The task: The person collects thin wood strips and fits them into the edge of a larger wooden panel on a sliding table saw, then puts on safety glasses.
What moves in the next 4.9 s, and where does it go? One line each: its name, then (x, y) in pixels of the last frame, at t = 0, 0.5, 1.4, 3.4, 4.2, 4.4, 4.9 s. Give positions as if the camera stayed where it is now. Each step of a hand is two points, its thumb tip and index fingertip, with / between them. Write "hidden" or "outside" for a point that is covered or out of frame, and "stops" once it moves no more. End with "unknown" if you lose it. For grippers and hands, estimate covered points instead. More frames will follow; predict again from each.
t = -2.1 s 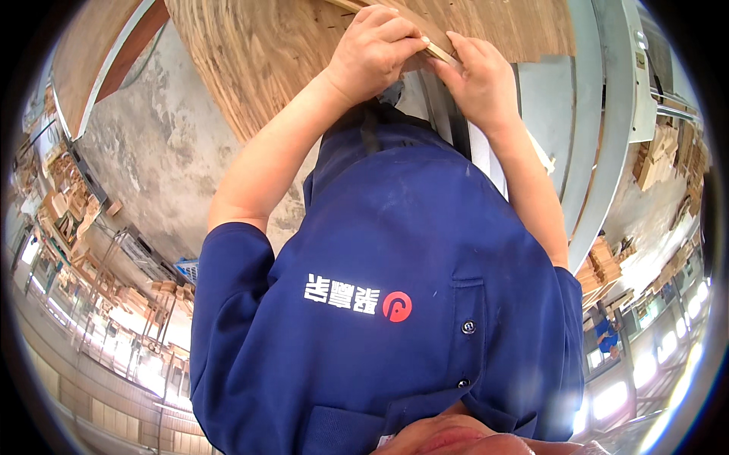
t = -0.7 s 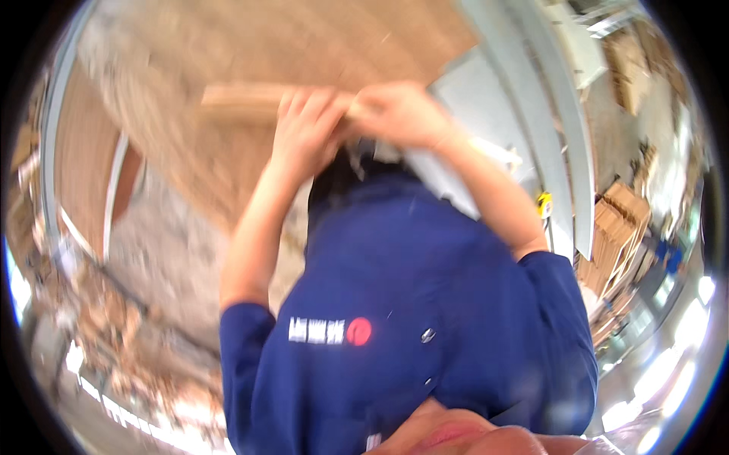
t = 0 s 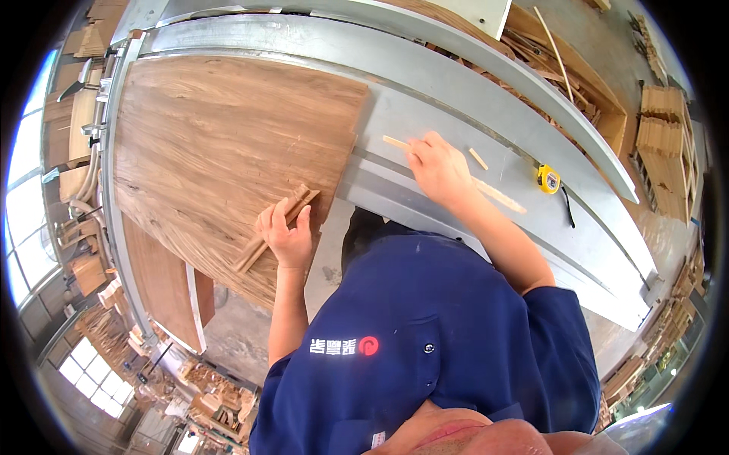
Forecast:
brown wooden edge pieces: (275, 229) (285, 240) stops
left hand: (305, 208)/(288, 199) (397, 51)/(383, 36) (396, 50)/(388, 33) stops
right hand: (412, 156)/(411, 146) (448, 154)/(447, 136) (507, 35)/(517, 47) outside unknown

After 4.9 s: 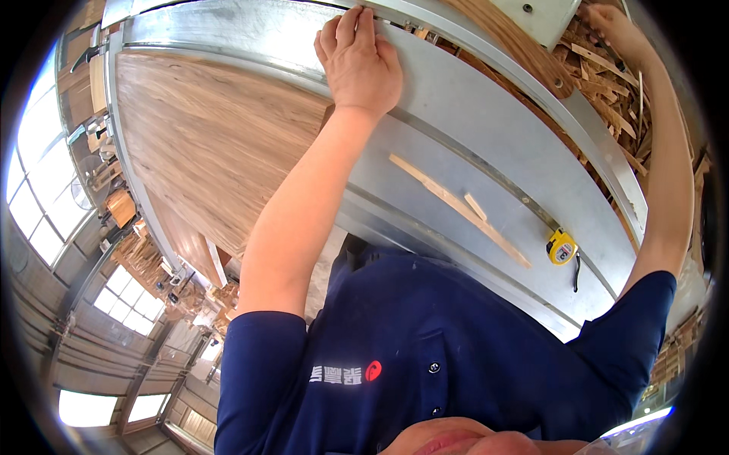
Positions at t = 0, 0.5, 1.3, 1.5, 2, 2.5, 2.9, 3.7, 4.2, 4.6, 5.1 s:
long thin pale wood strip: (461, 208) (461, 208) (467, 187) (471, 183) (478, 192) (476, 208) (466, 200) (471, 209) stops
clear glasses with black arms: hidden hidden hidden hidden hidden hidden hidden hidden hidden (442, 450) (403, 317)
left hand: (382, 40)/(372, 11) (382, 39)/(370, 12) (383, 142)/(389, 117) (230, 307)/(204, 288) outside unknown
right hand: (584, 12)/(583, 11) (578, 25)/(571, 20) (484, 223)/(493, 211) (486, 213)/(492, 203) (490, 222)/(495, 215) (487, 237)/(488, 239) (476, 228)/(480, 226) (479, 231)/(485, 231) (479, 234)/(486, 234) (479, 229)/(484, 228) (476, 232)/(479, 231)

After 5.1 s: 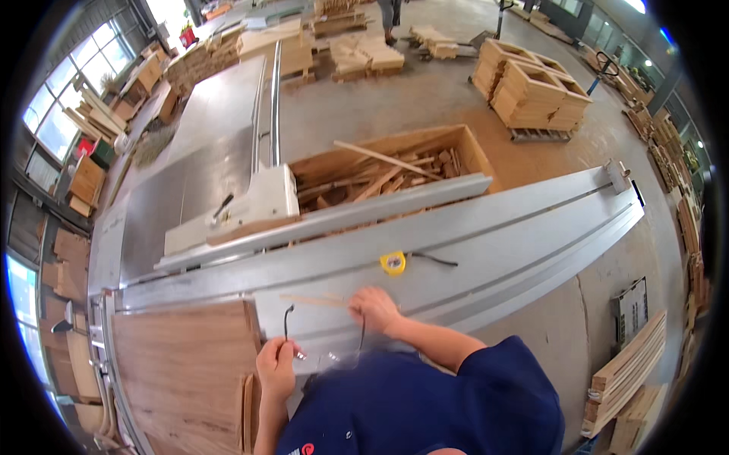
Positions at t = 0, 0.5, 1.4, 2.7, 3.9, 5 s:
long thin pale wood strip: (339, 303) (338, 305) (350, 325) (357, 313) (353, 312) (355, 306)
clear glasses with black arms: (326, 358) (331, 355) (316, 396) (325, 370) (335, 377) (335, 368)
left hand: (287, 344)/(293, 345) (293, 339)/(300, 340) (276, 377)/(283, 376) (283, 361)/(289, 362) (294, 368)/(301, 369) (295, 358)/(301, 359)
right hand: (355, 310)/(356, 308) (352, 310)/(352, 306) (366, 331)/(368, 329) (371, 315)/(375, 315) (370, 320)/(375, 319) (370, 311)/(372, 305)

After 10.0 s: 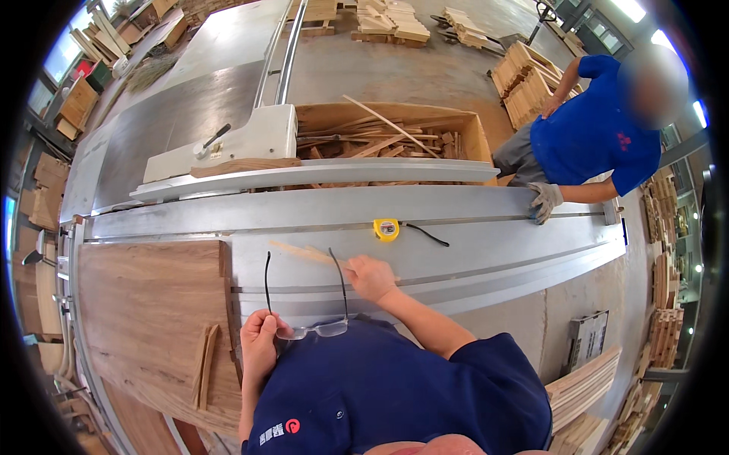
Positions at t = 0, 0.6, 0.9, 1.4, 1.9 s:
clear glasses with black arms: (311, 330) (297, 333) (291, 334) (298, 327) (296, 325)
left hand: (270, 314)/(277, 316) (254, 321)/(261, 321) (247, 324)/(254, 323) (255, 312)/(260, 311) (253, 310)/(259, 307)

